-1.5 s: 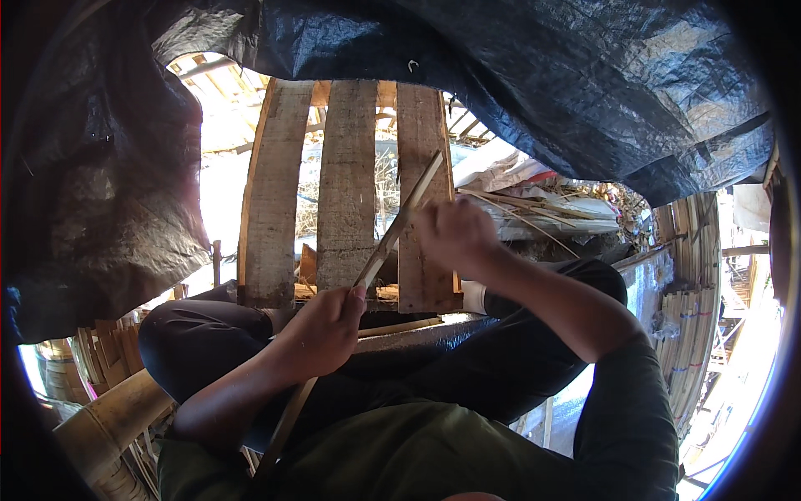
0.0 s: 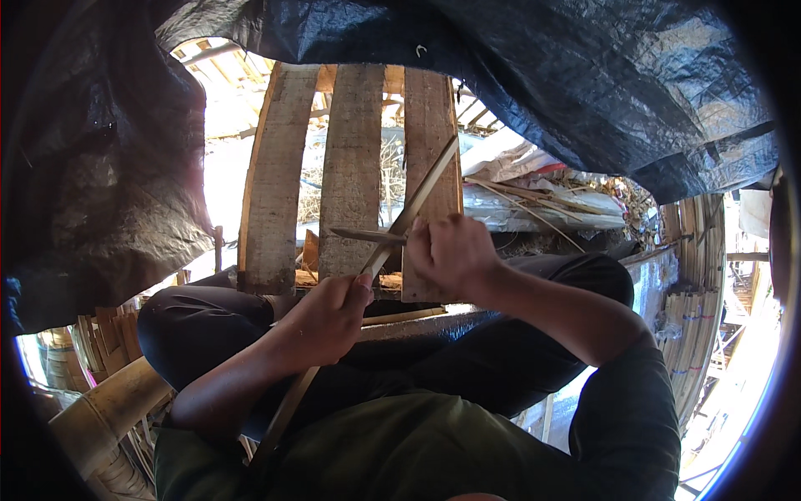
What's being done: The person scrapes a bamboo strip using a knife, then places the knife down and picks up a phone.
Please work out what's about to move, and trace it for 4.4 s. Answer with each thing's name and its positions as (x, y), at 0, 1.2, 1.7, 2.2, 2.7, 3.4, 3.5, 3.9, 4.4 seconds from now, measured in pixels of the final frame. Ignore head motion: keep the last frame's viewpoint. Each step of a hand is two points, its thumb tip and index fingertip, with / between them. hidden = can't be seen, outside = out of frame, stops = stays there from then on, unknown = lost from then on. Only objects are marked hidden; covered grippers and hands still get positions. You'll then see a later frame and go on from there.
bamboo strip: (368, 273) (363, 282) (357, 260) (357, 253) (358, 261) (355, 274) (356, 273) (353, 262) (353, 264)
knife with pink handle: (383, 238) (427, 167) (380, 203) (384, 187) (406, 163) (435, 137) (434, 142) (395, 183) (412, 157)
left hand: (366, 279)/(359, 309) (369, 281)/(367, 312) (359, 254)/(357, 300) (362, 243)/(360, 286) (363, 255)/(362, 300) (364, 275)/(362, 309) (361, 269)/(361, 308) (354, 256)/(357, 299) (354, 263)/(356, 310)
right hand: (418, 219)/(442, 239) (436, 164)/(454, 185) (421, 182)/(436, 200) (416, 167)/(434, 186) (422, 157)/(438, 171) (448, 139)/(460, 162) (444, 146)/(455, 169) (417, 166)/(432, 175) (426, 156)/(444, 175)

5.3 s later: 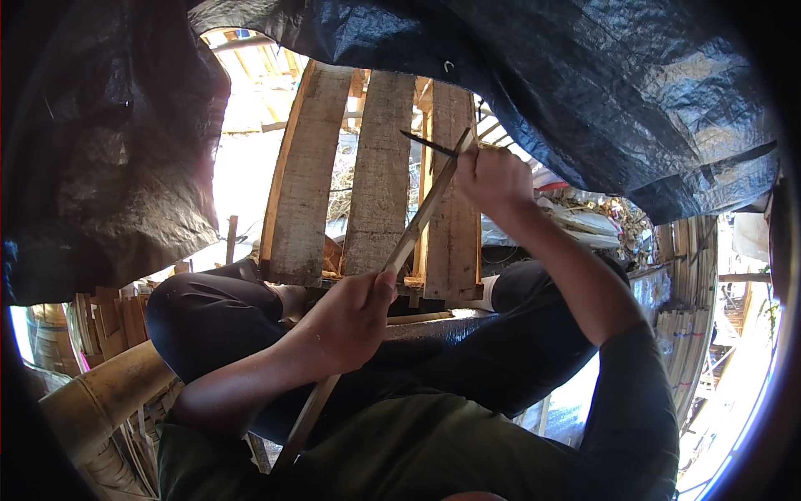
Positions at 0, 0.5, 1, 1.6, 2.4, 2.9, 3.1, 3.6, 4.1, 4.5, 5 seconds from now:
bamboo strip: (390, 267) (381, 260) (391, 272) (384, 251) (364, 247) (358, 251) (369, 252) (371, 251) (379, 212) (385, 199) (411, 251)
knife with pink handle: (443, 149) (415, 208) (484, 143) (458, 181) (477, 187) (473, 191) (514, 171) (525, 166) (517, 134) (507, 131) (476, 162)
left hand: (394, 269)/(387, 307) (386, 270)/(379, 303) (395, 279)/(383, 306) (387, 261)/(376, 292) (367, 239)/(365, 278) (362, 247)/(362, 285) (371, 249)/(369, 287) (373, 247)/(368, 283) (379, 203)/(375, 246) (388, 184)/(382, 233) (417, 241)/(409, 275)
right hand: (465, 155)/(482, 181) (458, 183)/(473, 207) (497, 159)/(504, 175) (482, 169)/(494, 192) (491, 190)/(497, 199) (486, 195)/(495, 206) (512, 179)/(523, 188) (514, 165)/(524, 183) (509, 139)/(513, 146) (502, 135)/(509, 145) (492, 174)/(493, 174)

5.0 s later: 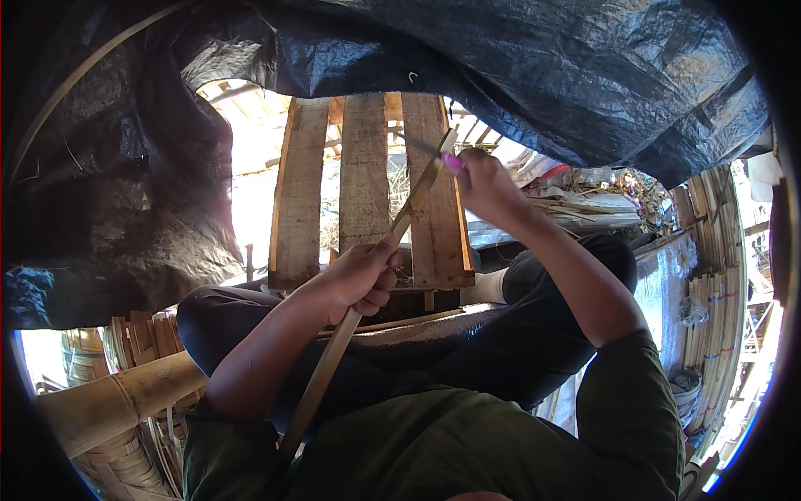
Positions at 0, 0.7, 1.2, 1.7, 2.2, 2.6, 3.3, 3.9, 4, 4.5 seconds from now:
bamboo strip: (388, 244) (391, 246) (392, 248) (402, 246) (407, 230) (398, 226) (390, 250) stops
knife with pink handle: (442, 157) (417, 194) (420, 198) (444, 148) (439, 135) (441, 171) (410, 201) (421, 207) (423, 183) (412, 211)
left hand: (392, 235)/(389, 266) (393, 238)/(390, 269) (393, 243)/(391, 275) (404, 243)/(400, 278) (402, 218)/(409, 259) (391, 214)/(397, 259) (391, 245)/(393, 281) stops
right hand: (458, 164)/(461, 164) (430, 206)/(442, 201) (432, 202)/(441, 192) (438, 164)/(460, 188) (434, 164)/(446, 184) (446, 174)/(455, 178) (444, 197)/(446, 200) (435, 194)/(454, 212) (441, 181)/(458, 201) (435, 191)/(454, 209)

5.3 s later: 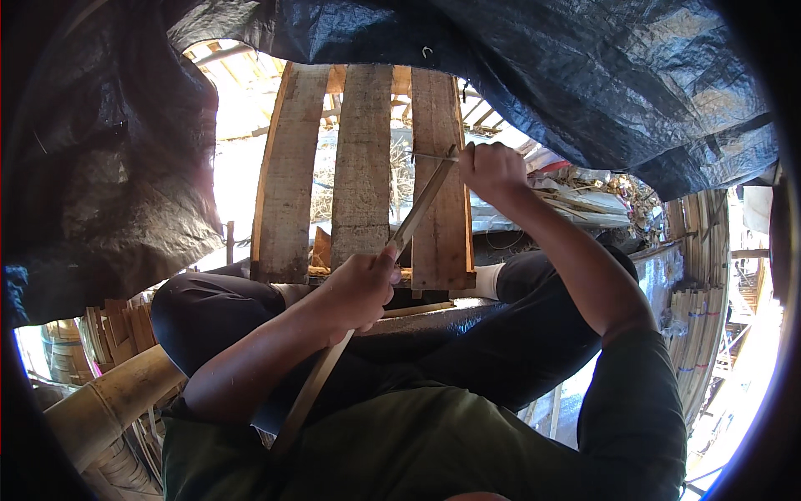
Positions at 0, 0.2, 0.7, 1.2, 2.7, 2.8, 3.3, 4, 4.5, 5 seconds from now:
bamboo strip: (392, 250) (385, 249) (382, 243) (378, 263) (386, 259) (391, 260) (387, 266) (375, 261) (336, 248) (376, 264)
knife with pink handle: (444, 158) (407, 194) (484, 137) (432, 209) (431, 184) (445, 161) (442, 173) (514, 128) (476, 169) (455, 179)
left hand: (390, 245)/(388, 285) (388, 246)/(385, 286) (383, 241)/(376, 283) (395, 229)/(393, 265) (406, 224)/(399, 261) (411, 227)/(404, 264) (408, 239)/(399, 279) (397, 233)/(391, 267) (350, 208)/(354, 246) (394, 239)/(387, 274)
right hand: (454, 156)/(471, 178) (442, 170)/(460, 187) (499, 131)/(506, 154) (448, 210)/(454, 209) (449, 170)/(466, 186) (459, 159)/(475, 177) (460, 166)/(474, 183) (533, 128)/(543, 145) (492, 172)/(498, 166) (467, 186)/(474, 187)

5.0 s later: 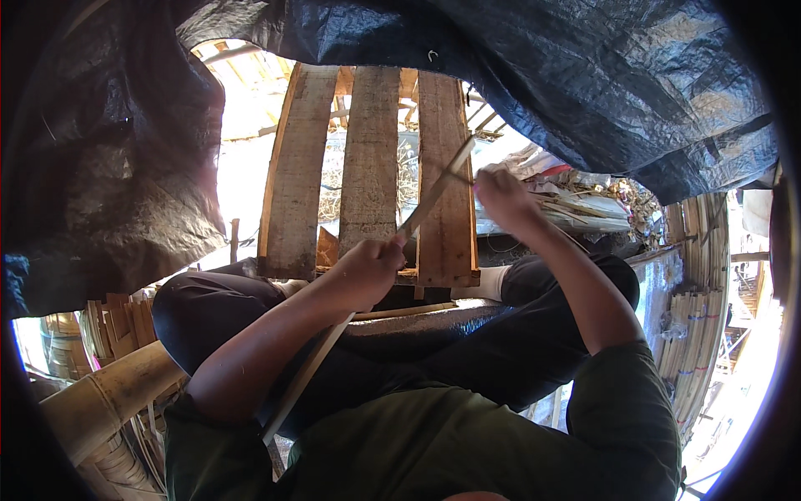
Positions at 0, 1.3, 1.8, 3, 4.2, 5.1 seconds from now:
bamboo strip: (386, 261) (398, 264) (406, 266) (399, 267) (386, 260) (384, 257)
knife with pink handle: (463, 179) (424, 222) (457, 184) (433, 214) (429, 206) (428, 192)
left hand: (404, 235)/(396, 270) (421, 231)/(417, 259) (430, 241)/(420, 271) (423, 238)/(418, 271) (409, 236)/(399, 269) (408, 226)/(400, 260)
right hand: (475, 187)/(482, 187) (453, 203)/(467, 222) (474, 177)/(486, 198) (462, 211)/(468, 202) (454, 198)/(466, 206) (459, 184)/(470, 197)

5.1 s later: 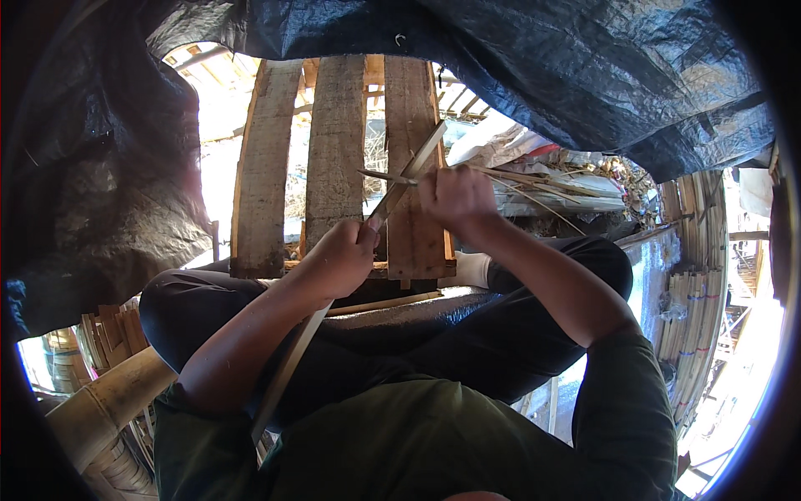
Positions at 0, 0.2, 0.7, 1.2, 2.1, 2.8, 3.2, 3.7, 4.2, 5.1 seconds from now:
knife with pink handle: (402, 179) (426, 152) (426, 165) (407, 182) (402, 197) (429, 148) (431, 145) (419, 171) (402, 197) (412, 180)
left hand: (377, 216)/(372, 252) (383, 217)/(377, 249) (376, 221)/(373, 256) (371, 230)/(365, 264) (384, 224)/(376, 259) (385, 225)/(377, 262) (374, 227)/(368, 264) (373, 233)/(368, 267) (375, 235)/(367, 269) (365, 244)/(354, 257)
right hand: (433, 168)/(447, 181) (447, 150)/(461, 168) (437, 161)/(453, 178) (430, 161)/(448, 183) (424, 175)/(441, 188) (445, 149)/(462, 171) (451, 147)/(464, 169) (444, 159)/(461, 179) (429, 177)/(451, 195) (429, 173)/(446, 193)

